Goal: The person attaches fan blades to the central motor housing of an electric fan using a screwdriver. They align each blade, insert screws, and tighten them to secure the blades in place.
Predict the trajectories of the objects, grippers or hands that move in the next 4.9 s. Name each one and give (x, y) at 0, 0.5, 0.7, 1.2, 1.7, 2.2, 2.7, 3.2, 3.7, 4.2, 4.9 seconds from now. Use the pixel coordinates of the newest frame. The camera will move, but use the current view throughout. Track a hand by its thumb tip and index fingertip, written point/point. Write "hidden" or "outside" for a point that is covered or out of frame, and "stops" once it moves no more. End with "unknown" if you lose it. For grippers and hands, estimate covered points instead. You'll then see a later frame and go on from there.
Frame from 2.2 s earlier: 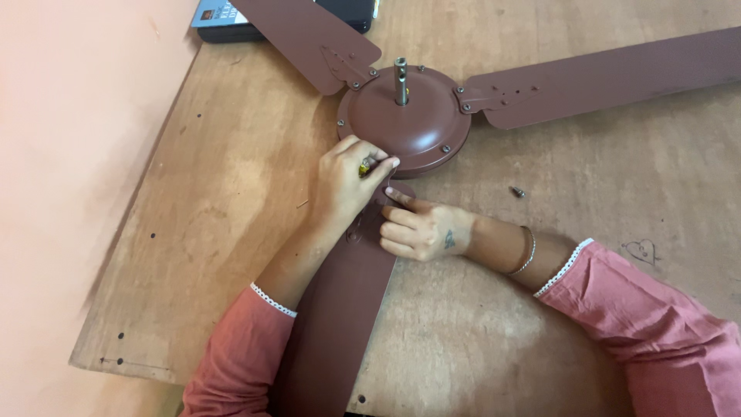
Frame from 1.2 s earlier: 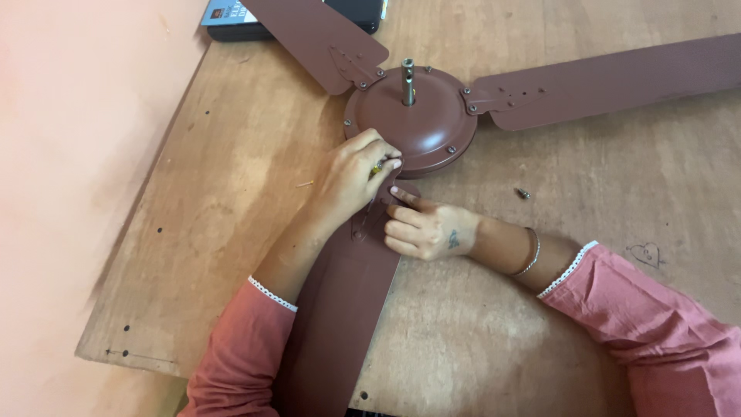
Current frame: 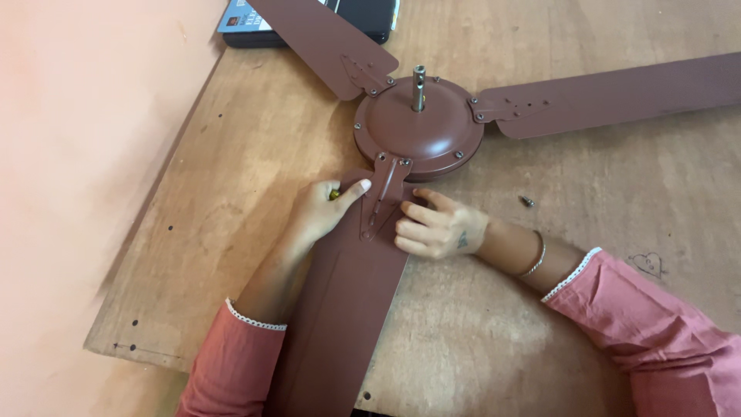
yellow screwdriver: (333, 195) (339, 196) (341, 198) (285, 254) (280, 254) (282, 256) (319, 241) (368, 220) (338, 182) (344, 178) (317, 177)
small metal screw: (527, 200) (527, 200) (527, 200) hidden hidden hidden (457, 210) (393, 200) (362, 159) (375, 154) (379, 157)
left hand: (367, 184)/(350, 206) (369, 185)/(357, 195) (370, 186)/(350, 199) (370, 187)/(345, 203) (370, 189)/(343, 204) (371, 189)/(344, 206) (386, 192)/(375, 183) (397, 205)/(393, 188) (361, 161)/(361, 147) (375, 159)/(370, 152) (374, 171)/(379, 152)
right hand: (407, 234)/(415, 233) (420, 194)/(407, 159) (423, 190)/(405, 161) (497, 222)/(506, 193) (523, 216)/(516, 198) (521, 201)/(514, 189) (476, 209)/(465, 197) (417, 198)/(411, 178) (429, 215)/(405, 197) stops

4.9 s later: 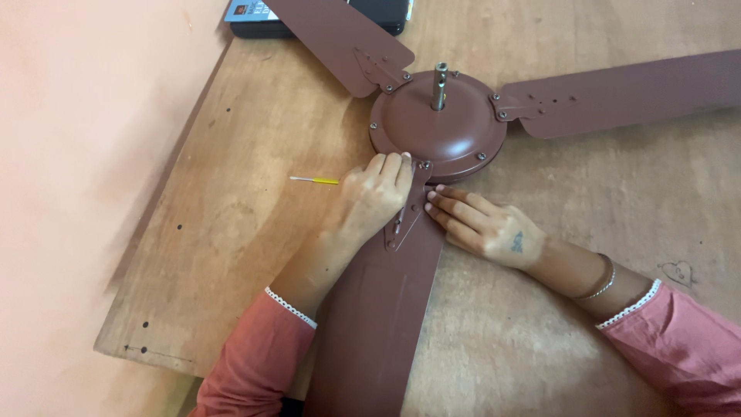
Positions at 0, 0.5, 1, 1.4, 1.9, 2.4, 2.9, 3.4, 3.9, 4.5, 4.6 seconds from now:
brown fan blade: (380, 313) (380, 319) (383, 318) (383, 317) (382, 320) (382, 320) (384, 320) (355, 315) stops
yellow screwdriver: (335, 182) (328, 190) (331, 193) (335, 194) (373, 179) (351, 177) (352, 211) (352, 201) stops
left hand: (394, 177)/(401, 157) (396, 174)/(404, 162) (399, 172)/(403, 160) (400, 168)/(397, 158) (399, 167)/(395, 153) (383, 170)/(375, 156) (388, 210)/(368, 230) (383, 192)/(368, 210) stops
right hand: (448, 224)/(432, 205) (450, 230)/(432, 206) (448, 231)/(432, 205) (451, 235)/(432, 207) (430, 189)/(423, 167) (411, 174)/(405, 164) (411, 172)/(414, 165) (410, 167)/(414, 162) (416, 168)/(410, 161) (414, 168)/(414, 157) (411, 166)/(415, 157)

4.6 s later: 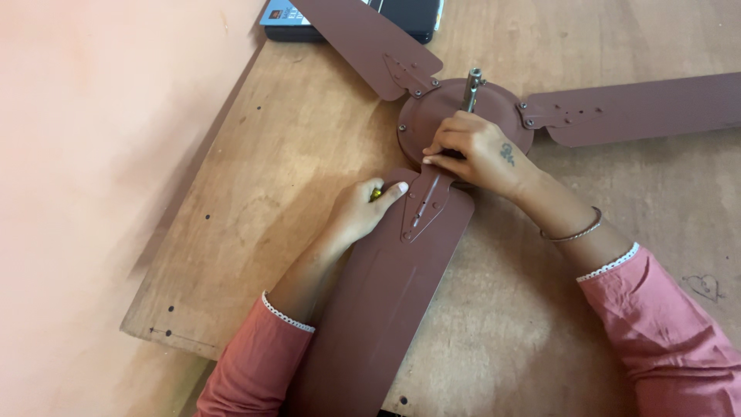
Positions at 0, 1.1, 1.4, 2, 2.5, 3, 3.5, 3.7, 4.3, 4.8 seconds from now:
yellow screwdriver: (375, 195) (376, 196) (375, 198) (355, 214) (354, 215) (352, 155) (404, 119) stops
left hand: (404, 187)/(385, 204) (405, 187)/(382, 208) (406, 186)/(382, 201) (405, 183)/(384, 168) (404, 183)/(385, 169) (367, 145)/(361, 130) (423, 96)/(393, 96) (424, 104)/(396, 107) stops
right hand: (430, 161)/(434, 152) (438, 165)/(430, 152) (434, 163)/(438, 153) (420, 178)/(435, 147) (431, 163)/(427, 152) (438, 164)/(439, 158) (432, 162)/(431, 133) stops

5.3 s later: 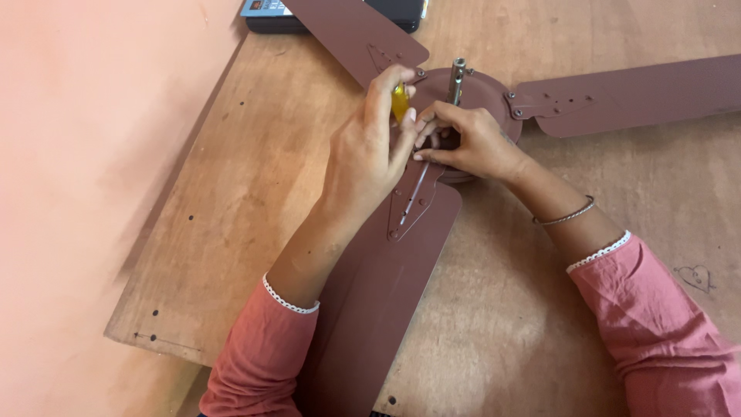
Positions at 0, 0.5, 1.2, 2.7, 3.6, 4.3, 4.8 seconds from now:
left hand: (416, 103)/(408, 62) (412, 105)/(404, 69) (392, 130)/(402, 104) (412, 156)/(417, 130) (413, 149)/(428, 132) (413, 152)/(424, 130) (413, 151)/(410, 139)
right hand: (419, 157)/(422, 126) (418, 157)/(421, 126) (422, 154)/(422, 126) (450, 184)/(441, 163) stops

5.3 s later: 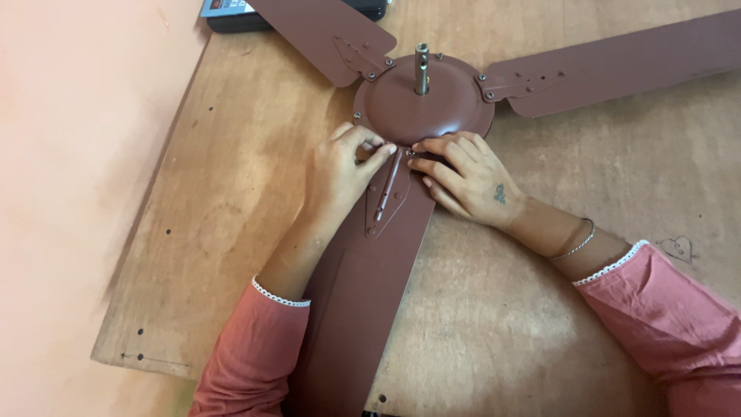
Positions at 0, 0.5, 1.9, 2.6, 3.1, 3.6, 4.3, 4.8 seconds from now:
brown fan blade: (351, 302) (352, 303) (375, 308) (375, 309) (377, 312) (374, 313) (380, 321) (381, 318)
small metal screw: (387, 146) (371, 139) (377, 146) (383, 151) (358, 130) hidden hidden hidden
left hand: (392, 147)/(378, 145) (373, 142)/(375, 127) (378, 150)/(375, 140) (379, 151)/(380, 144) (357, 130)/(345, 139) (356, 167)/(345, 176) (358, 177)/(347, 179) (363, 175)/(353, 181)
right hand: (426, 179)/(414, 162) (429, 247)/(401, 214) (424, 226)/(398, 202) (422, 224)/(412, 208) (429, 201)/(414, 171) (445, 176)/(424, 147) (448, 172)/(424, 146) (439, 173)/(420, 149)

